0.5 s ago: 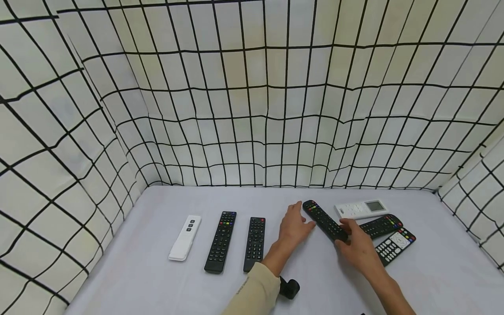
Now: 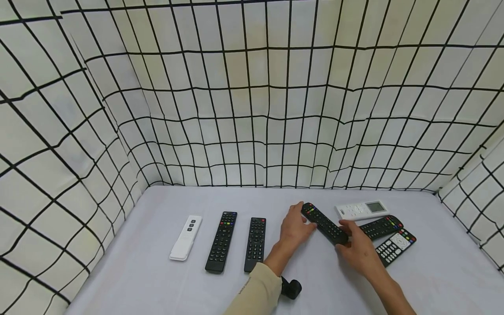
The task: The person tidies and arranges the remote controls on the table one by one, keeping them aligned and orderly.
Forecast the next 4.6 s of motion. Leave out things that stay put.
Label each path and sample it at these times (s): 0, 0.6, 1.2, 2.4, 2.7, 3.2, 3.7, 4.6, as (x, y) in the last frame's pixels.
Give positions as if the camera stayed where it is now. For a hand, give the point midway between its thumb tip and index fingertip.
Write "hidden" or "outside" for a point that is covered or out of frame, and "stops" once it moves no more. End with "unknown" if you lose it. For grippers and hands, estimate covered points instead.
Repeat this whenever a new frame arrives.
black rounded remote with colored buttons: (324, 223) (322, 227) (316, 232) (297, 243) stops
left hand: (298, 212) (301, 209) (297, 212) (284, 223) (283, 224) (282, 225) (282, 225) (290, 214)
right hand: (328, 233) (323, 239) (311, 247) (290, 257) (288, 257) (286, 257) (286, 258) (309, 239)

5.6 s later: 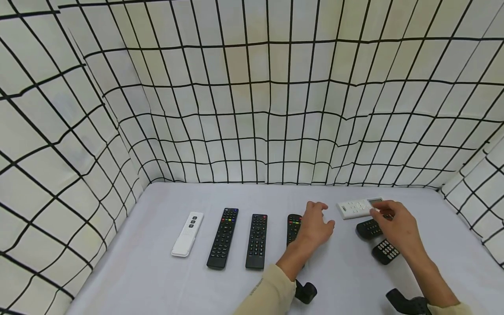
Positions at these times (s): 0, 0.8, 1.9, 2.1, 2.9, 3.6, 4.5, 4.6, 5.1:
white remote with display: (360, 208) (360, 208) (364, 209) (364, 209) (363, 208) (355, 221) (348, 233) (347, 234) (343, 238)
left hand: (320, 213) (328, 214) (333, 212) (333, 213) (338, 216) (339, 233) (334, 244) (334, 245) (329, 251)
right hand: (362, 209) (375, 204) (374, 205) (373, 205) (368, 195) (354, 201) (339, 208) (338, 209) (330, 212)

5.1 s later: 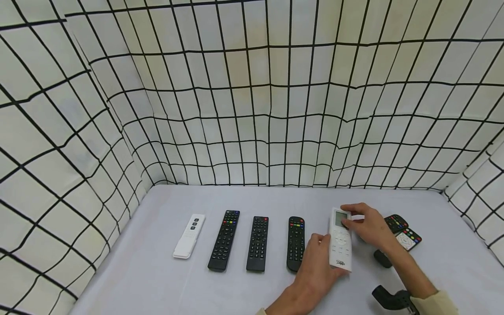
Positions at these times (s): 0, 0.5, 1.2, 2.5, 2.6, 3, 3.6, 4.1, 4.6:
white remote with display: (341, 240) (335, 243) stops
black rounded remote with colored buttons: (394, 223) (394, 223) (394, 223) (394, 223) (394, 223) (394, 223) (382, 227) (384, 229) (387, 233)
left hand: (331, 253) (326, 255) (322, 258) (338, 240) (343, 237) (353, 236) (357, 236) (361, 238) (368, 245)
right hand: (331, 214) (325, 219) (321, 221) (349, 206) (356, 205) (381, 207) (393, 215) (389, 218) (383, 216)

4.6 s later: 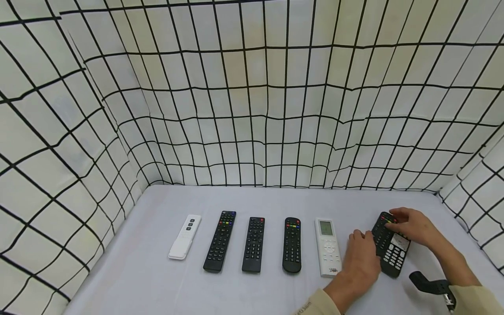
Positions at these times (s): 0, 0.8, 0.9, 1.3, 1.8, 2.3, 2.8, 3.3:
black rounded remote with colored buttons: (382, 234) (372, 239) (371, 239) (369, 243) (366, 246) (364, 245) (360, 236) (360, 236)
left hand: (364, 246) (363, 249) (363, 250) (362, 255) (358, 257) (357, 257) (366, 258) unknown
right hand: (378, 217) (355, 216) (354, 217) (350, 221) (346, 223) (346, 223) (367, 213) unknown

